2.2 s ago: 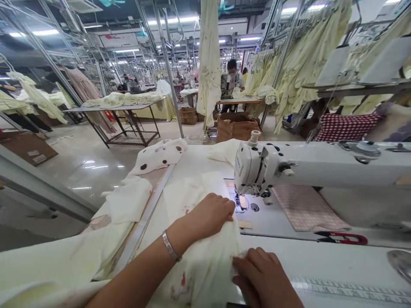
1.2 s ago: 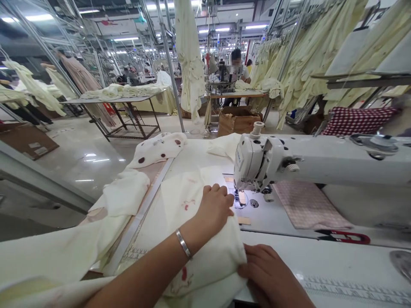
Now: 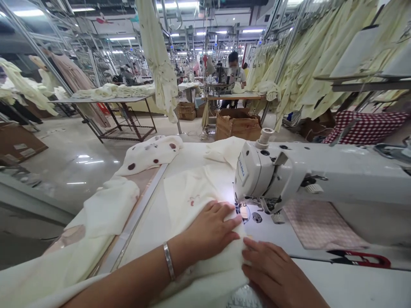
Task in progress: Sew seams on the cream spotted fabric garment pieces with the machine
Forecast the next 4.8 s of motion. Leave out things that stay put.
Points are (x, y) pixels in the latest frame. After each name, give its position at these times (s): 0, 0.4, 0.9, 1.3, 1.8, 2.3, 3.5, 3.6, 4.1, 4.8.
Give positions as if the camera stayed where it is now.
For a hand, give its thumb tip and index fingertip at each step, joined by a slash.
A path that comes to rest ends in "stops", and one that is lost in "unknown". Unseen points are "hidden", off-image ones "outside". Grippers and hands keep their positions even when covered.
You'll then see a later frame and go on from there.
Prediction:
cream printed garment piece: (202, 235) (199, 208) (191, 211) (177, 237) (165, 243) (172, 245) (175, 241) (175, 237) (181, 223) (204, 253)
left hand: (239, 234)/(242, 218) (235, 215)/(232, 214) (229, 225)/(231, 209) (205, 257)/(208, 222) (212, 247)/(208, 242) (224, 261)/(228, 257) (238, 257)/(243, 246) (237, 250)/(244, 240) (236, 231)/(240, 221) (240, 305)/(251, 287)
right hand: (256, 270)/(243, 267) (250, 240)/(240, 242) (195, 252)/(182, 243) (169, 211)/(167, 195) (252, 268)/(241, 263) (253, 258)/(249, 246) (255, 222)/(254, 226) (252, 213)/(252, 215) (247, 208)/(249, 207) (247, 224)/(254, 225)

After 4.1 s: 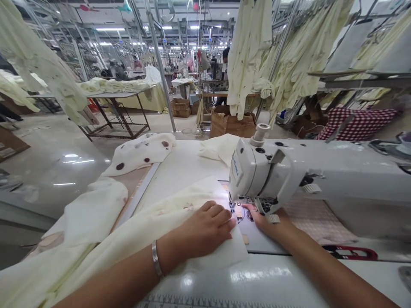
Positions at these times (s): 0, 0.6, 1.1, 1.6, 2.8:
cream printed garment piece: (173, 227) (198, 257) (206, 260) (218, 257) (210, 252)
left hand: (231, 233)/(235, 223) outside/(247, 291) (237, 253)/(236, 227) (238, 236)/(233, 214) (237, 238)/(226, 206)
right hand: (242, 208)/(245, 207) (242, 225)/(250, 226) (250, 249)/(242, 224) (245, 240)/(242, 214) (250, 223)/(245, 209)

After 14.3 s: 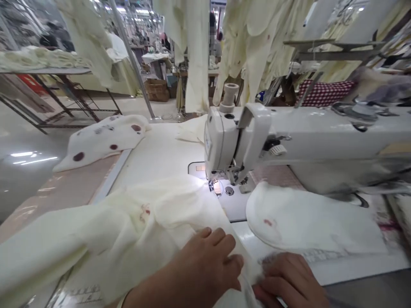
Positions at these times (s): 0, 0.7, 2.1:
cream printed garment piece: (157, 231) (158, 238) (159, 215)
left hand: (242, 282)/(236, 262) (239, 274)/(244, 267) (204, 197)/(205, 177)
right hand: (261, 279)/(268, 292) (267, 283)/(260, 285) (228, 232)/(220, 231)

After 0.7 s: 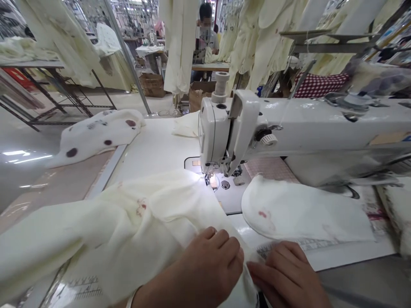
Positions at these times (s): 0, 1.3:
cream printed garment piece: (154, 231) (155, 208)
left hand: (232, 262)/(238, 256) (199, 191)/(200, 172)
right hand: (259, 269)/(253, 271) (222, 223)/(215, 223)

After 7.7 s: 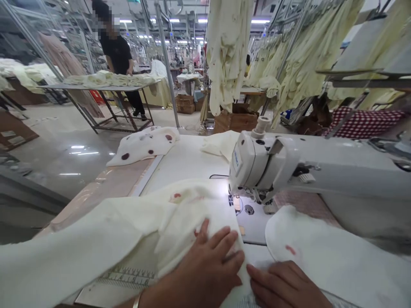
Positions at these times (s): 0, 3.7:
cream printed garment piece: (170, 231) (158, 274)
left hand: (244, 278)/(243, 255) (200, 222)/(204, 221)

